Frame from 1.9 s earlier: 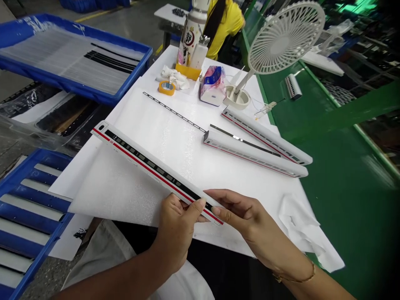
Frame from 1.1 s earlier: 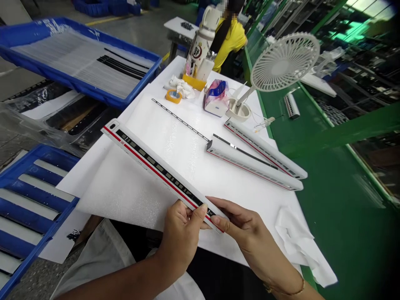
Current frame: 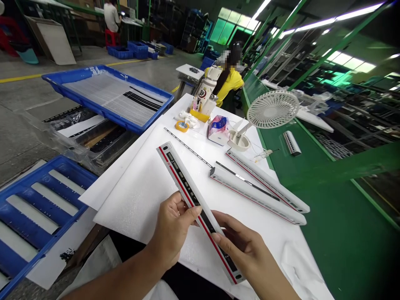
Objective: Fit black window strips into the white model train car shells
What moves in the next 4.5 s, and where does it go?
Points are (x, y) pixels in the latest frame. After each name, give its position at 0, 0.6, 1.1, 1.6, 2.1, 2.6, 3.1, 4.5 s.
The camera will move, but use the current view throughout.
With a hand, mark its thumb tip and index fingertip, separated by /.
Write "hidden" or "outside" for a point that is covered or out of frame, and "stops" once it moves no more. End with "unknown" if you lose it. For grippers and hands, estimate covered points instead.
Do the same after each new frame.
white train car shell with red stripe: (198, 209) (200, 214) (202, 211) (204, 211) (191, 200) (196, 212) (209, 232) (247, 243)
left hand: (204, 205)/(203, 203) (202, 202)/(205, 204) (205, 207)/(207, 209) (204, 202)/(202, 210) (192, 192)/(196, 201) (188, 217)/(194, 220) (216, 226)/(217, 215) (243, 249)/(228, 215)
right hand: (213, 228)/(206, 211) (207, 221)/(200, 201) (209, 220)/(199, 196) (208, 218)/(200, 196) (212, 214)/(209, 195) (213, 219)/(205, 211) (243, 229)/(235, 226) (276, 264)/(257, 252)

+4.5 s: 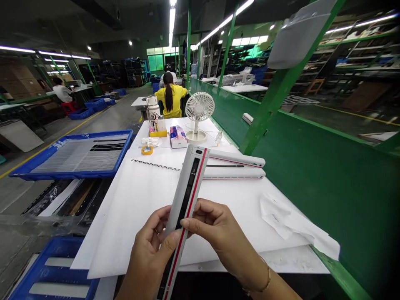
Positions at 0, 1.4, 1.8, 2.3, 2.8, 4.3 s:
white train car shell with red stripe: (180, 218) (175, 220) (176, 220) (176, 222) (177, 224) (176, 194)
left hand: (180, 224)/(176, 206) (173, 226)/(170, 207) (173, 228)/(169, 210) (174, 229)/(170, 210) (178, 228)/(179, 209) (181, 206)/(181, 207)
right hand: (183, 221)/(184, 221) (175, 221)/(170, 217) (178, 219)/(175, 215) (178, 216)/(178, 217) (182, 211)/(181, 213) (197, 197)/(202, 202)

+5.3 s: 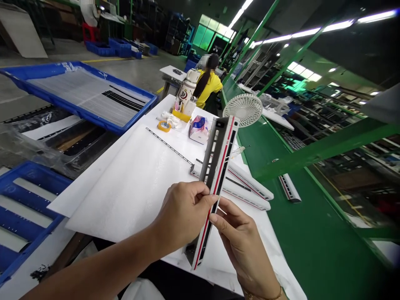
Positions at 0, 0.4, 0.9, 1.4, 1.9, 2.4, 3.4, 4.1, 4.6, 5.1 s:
white train car shell with red stripe: (211, 192) (213, 192) (219, 200) (220, 203) (220, 204) (225, 208) (237, 200) (186, 203) (180, 202) (180, 203)
left hand: (215, 195)/(206, 209) (212, 196)/(203, 209) (220, 207)/(213, 217) (224, 209)/(210, 221) (217, 210)/(208, 224) (223, 217)/(221, 228) (219, 221)/(218, 228) (175, 204)/(179, 212) (165, 202)/(166, 208) (165, 202)/(166, 209)
right hand: (210, 212)/(210, 195) (207, 211)/(210, 195) (214, 216)/(213, 198) (213, 219)/(211, 196) (212, 222)/(210, 205) (235, 229)/(229, 197) (230, 212)/(232, 188) (196, 208)/(193, 211) (185, 206)/(184, 213) (185, 209)/(182, 215)

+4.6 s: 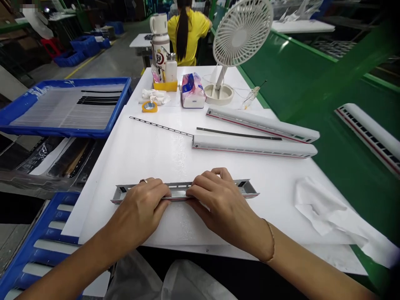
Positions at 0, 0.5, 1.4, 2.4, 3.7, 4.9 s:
left hand: (166, 197)/(170, 203) (166, 198)/(170, 204) (160, 198)/(165, 208) (174, 200)/(175, 208) (175, 202)/(178, 205) (162, 202)/(166, 203)
right hand: (191, 193)/(194, 202) (193, 197)/(193, 204) (188, 199)/(184, 206) (193, 196)/(193, 204) (208, 198)/(206, 205) (190, 198)/(191, 204)

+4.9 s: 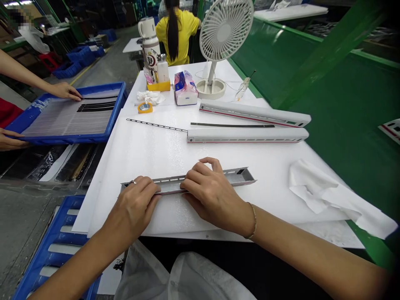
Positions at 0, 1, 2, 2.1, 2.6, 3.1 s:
white train car shell with red stripe: (186, 182) (166, 159) (202, 229) (207, 230) (207, 227) (207, 218)
left hand: (160, 193)/(164, 194) (172, 175)/(170, 179) (129, 161)/(140, 162) (133, 166)/(145, 166) (146, 176)/(160, 177) (157, 183)/(171, 181)
right hand: (186, 188)/(187, 193) (173, 160)/(178, 131) (173, 182)/(165, 201) (172, 187)/(163, 200) (171, 192)/(165, 197) (177, 184)/(181, 199)

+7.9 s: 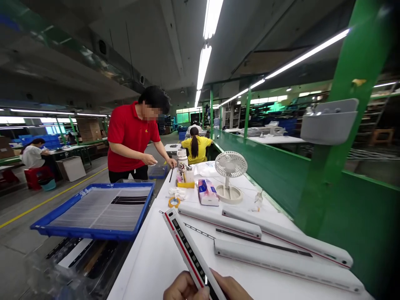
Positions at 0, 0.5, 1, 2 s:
white train car shell with red stripe: hidden (209, 293) (207, 282) (207, 270)

